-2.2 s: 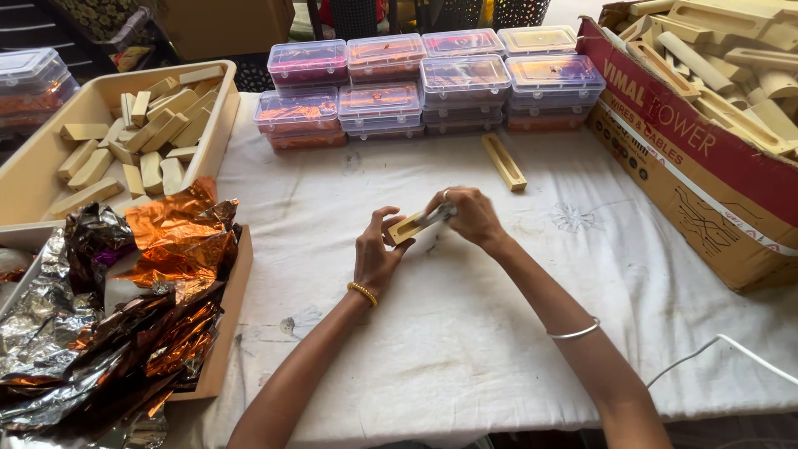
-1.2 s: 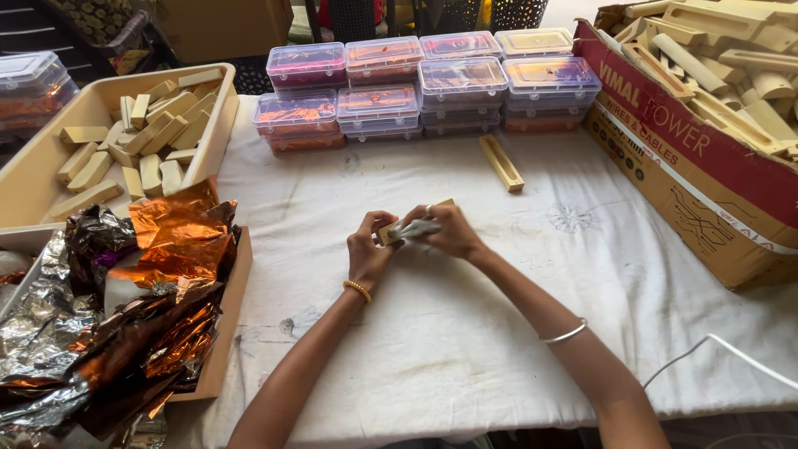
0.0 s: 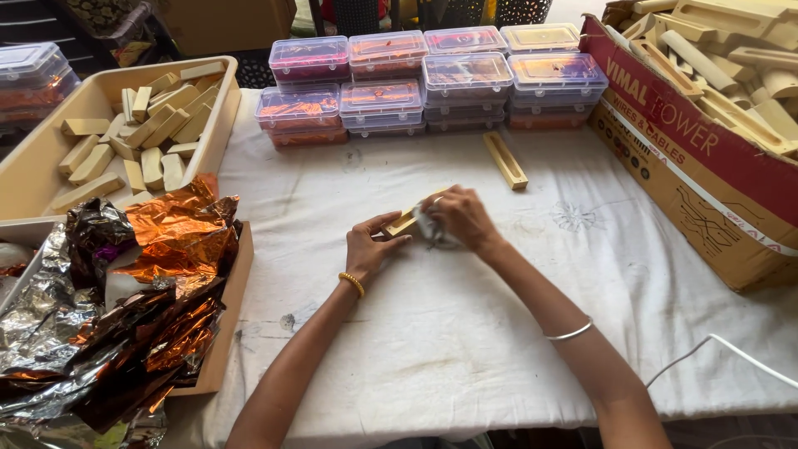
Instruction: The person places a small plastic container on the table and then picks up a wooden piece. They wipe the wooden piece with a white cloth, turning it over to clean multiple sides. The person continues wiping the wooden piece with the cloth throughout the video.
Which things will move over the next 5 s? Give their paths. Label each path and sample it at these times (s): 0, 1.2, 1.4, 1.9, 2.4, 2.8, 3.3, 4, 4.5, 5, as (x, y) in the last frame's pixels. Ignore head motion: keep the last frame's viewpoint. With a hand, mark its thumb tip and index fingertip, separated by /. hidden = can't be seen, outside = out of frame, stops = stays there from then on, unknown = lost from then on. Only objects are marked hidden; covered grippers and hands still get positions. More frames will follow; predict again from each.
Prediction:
small white cloth: (431, 224) (402, 224) (416, 221) (429, 223) (394, 217) (381, 217) (434, 198) (437, 199) (393, 224) (426, 205)
left hand: (408, 241)/(399, 214) (406, 231)/(397, 203) (403, 227)/(394, 203) (403, 228)/(394, 211) (389, 224)/(380, 201) (383, 227)/(372, 193) (391, 228)/(375, 204) (395, 234)/(379, 204) (388, 235)/(381, 205) (397, 235)/(381, 204)
right hand: (427, 215)/(425, 212) (407, 227)/(400, 214) (419, 222)/(412, 207) (431, 218)/(425, 212) (403, 216)/(397, 204) (387, 226)/(375, 206) (438, 199)/(430, 190) (439, 202)/(433, 190) (408, 219)/(396, 208) (430, 208)/(425, 194)

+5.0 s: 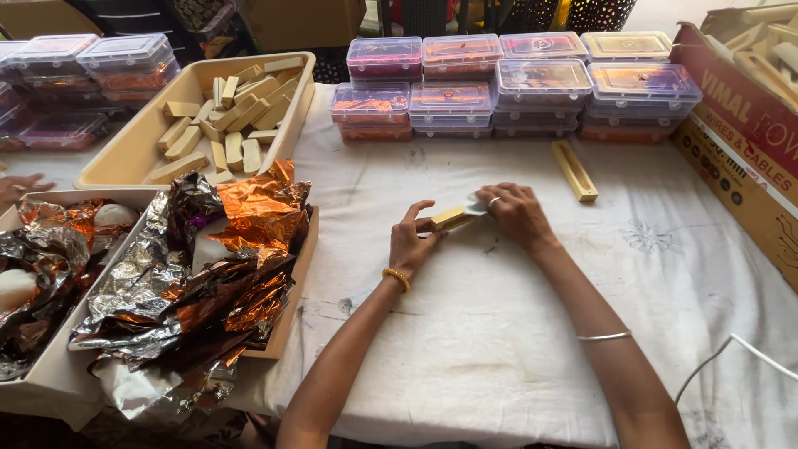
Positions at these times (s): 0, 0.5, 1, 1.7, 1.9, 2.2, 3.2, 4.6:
small white cloth: (478, 205) (451, 215) (470, 209) (436, 226) (437, 225) (475, 200) (461, 212) (478, 190)
right hand: (481, 207)/(477, 193) (463, 213)/(454, 200) (480, 211)/(470, 193) (452, 224)/(438, 208) (451, 225)/(436, 210) (484, 200)/(479, 187) (474, 207)/(465, 193) (483, 191)/(482, 180)

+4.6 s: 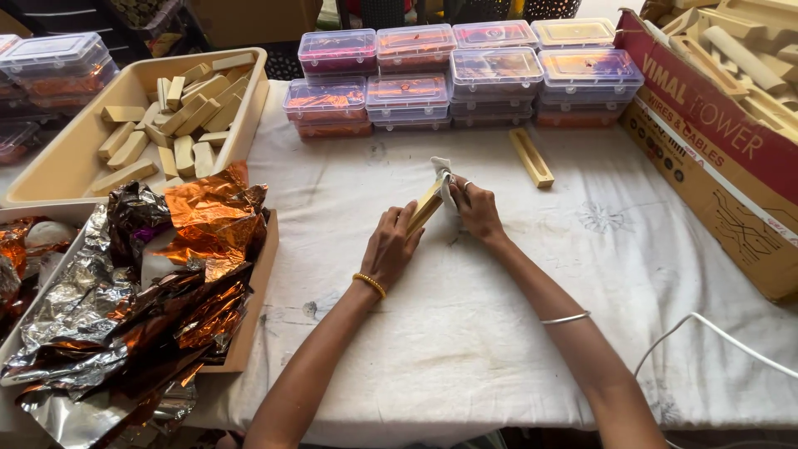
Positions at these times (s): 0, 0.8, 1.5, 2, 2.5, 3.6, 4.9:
small white cloth: (445, 183) (446, 182) (440, 207) (439, 199) (450, 193) (440, 203) (404, 223)
left hand: (422, 230)/(413, 200) (427, 241)/(420, 199) (405, 232)/(418, 204) (396, 224)/(410, 201) (417, 238)/(403, 209) (406, 229)/(394, 211) (410, 243)/(393, 199)
right hand: (450, 184)/(449, 174) (448, 191)/(453, 173) (437, 202)/(447, 186) (436, 203)/(441, 186) (446, 194)/(452, 180) (442, 212)/(438, 186) (432, 230)/(403, 205)

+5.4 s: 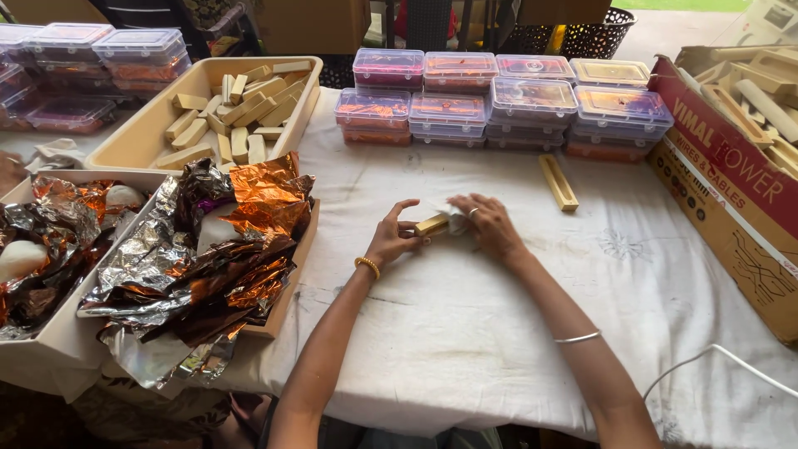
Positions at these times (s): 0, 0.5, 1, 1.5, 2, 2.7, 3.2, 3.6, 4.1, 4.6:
small white cloth: (459, 222) (428, 220) (461, 219) (420, 222) (475, 203) (438, 222) (478, 215) (468, 216) stops
left hand: (427, 242)/(418, 201) (427, 241)/(421, 203) (426, 242)/(419, 202) (426, 238)/(419, 201) (429, 234)/(421, 202) (424, 233)/(420, 203) (421, 213)/(424, 210) (429, 224)/(422, 203) (426, 219)/(424, 210) (433, 227)/(423, 209)
right hand: (463, 217)/(448, 200) (446, 224)/(432, 207) (465, 217)/(452, 203) (439, 222)/(424, 205) (488, 209)/(482, 198) (455, 222)/(437, 206) (465, 207)/(459, 196) (462, 220)/(450, 205) (473, 210)/(465, 198) (471, 216)/(462, 199)

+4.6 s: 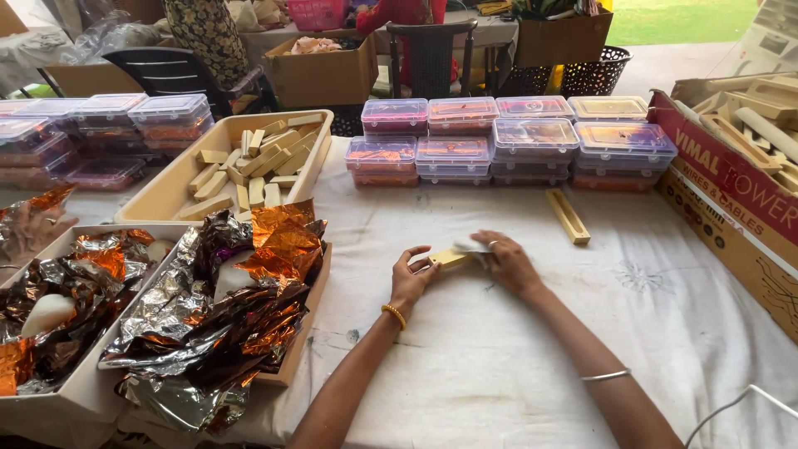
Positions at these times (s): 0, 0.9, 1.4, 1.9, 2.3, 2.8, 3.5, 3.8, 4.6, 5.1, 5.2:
small white cloth: (475, 248) (469, 258) (476, 262) (478, 249) (479, 255) (454, 263) (440, 260) (483, 253) (460, 259) (480, 255) (474, 264)
right hand: (476, 254)/(466, 238) (460, 261)/(451, 251) (452, 262)/(448, 249) (486, 255)/(474, 237) (468, 258)/(460, 241) (456, 269)/(456, 250) (439, 266)/(446, 256) (476, 254)/(482, 247) (448, 267)/(444, 250) (475, 258)/(467, 240) (461, 268)/(450, 248)

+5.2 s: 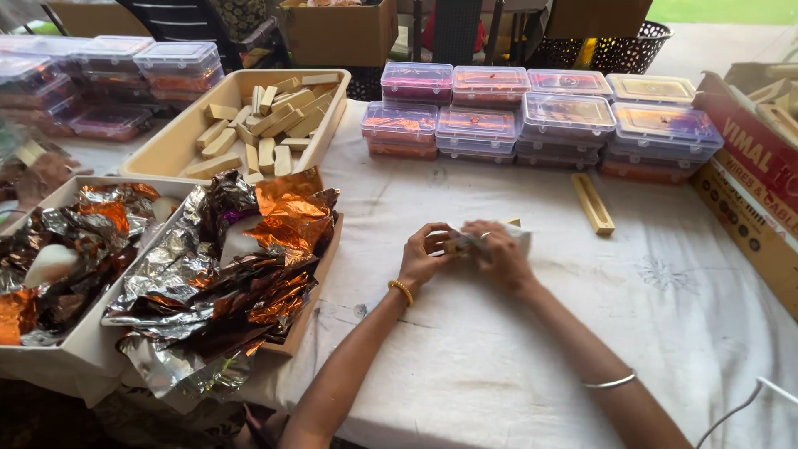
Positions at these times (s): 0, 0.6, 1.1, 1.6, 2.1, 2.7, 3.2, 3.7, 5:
grooved wooden block: (483, 236) (478, 239) (482, 234) (474, 232) (467, 236) (467, 232) (464, 234) (463, 236) (485, 241)
small white cloth: (487, 244) (494, 230) (463, 237) (496, 226) (482, 231) (489, 224) (476, 219) (478, 233) (501, 232)
left hand: (459, 256)/(451, 228) (458, 255)/(455, 228) (449, 242)/(446, 224) (447, 234)/(448, 223) (456, 236)/(448, 224) (451, 237)/(437, 214) (452, 246)/(442, 204) (461, 248)/(460, 225) (471, 257)/(476, 241)
right hand: (474, 248)/(464, 226) (502, 231)/(496, 222) (464, 244)/(450, 220) (515, 231)/(508, 216) (480, 240)/(475, 228) (503, 234)/(497, 219) (490, 235)/(485, 212) (476, 235)/(468, 217) (501, 223)/(490, 213)

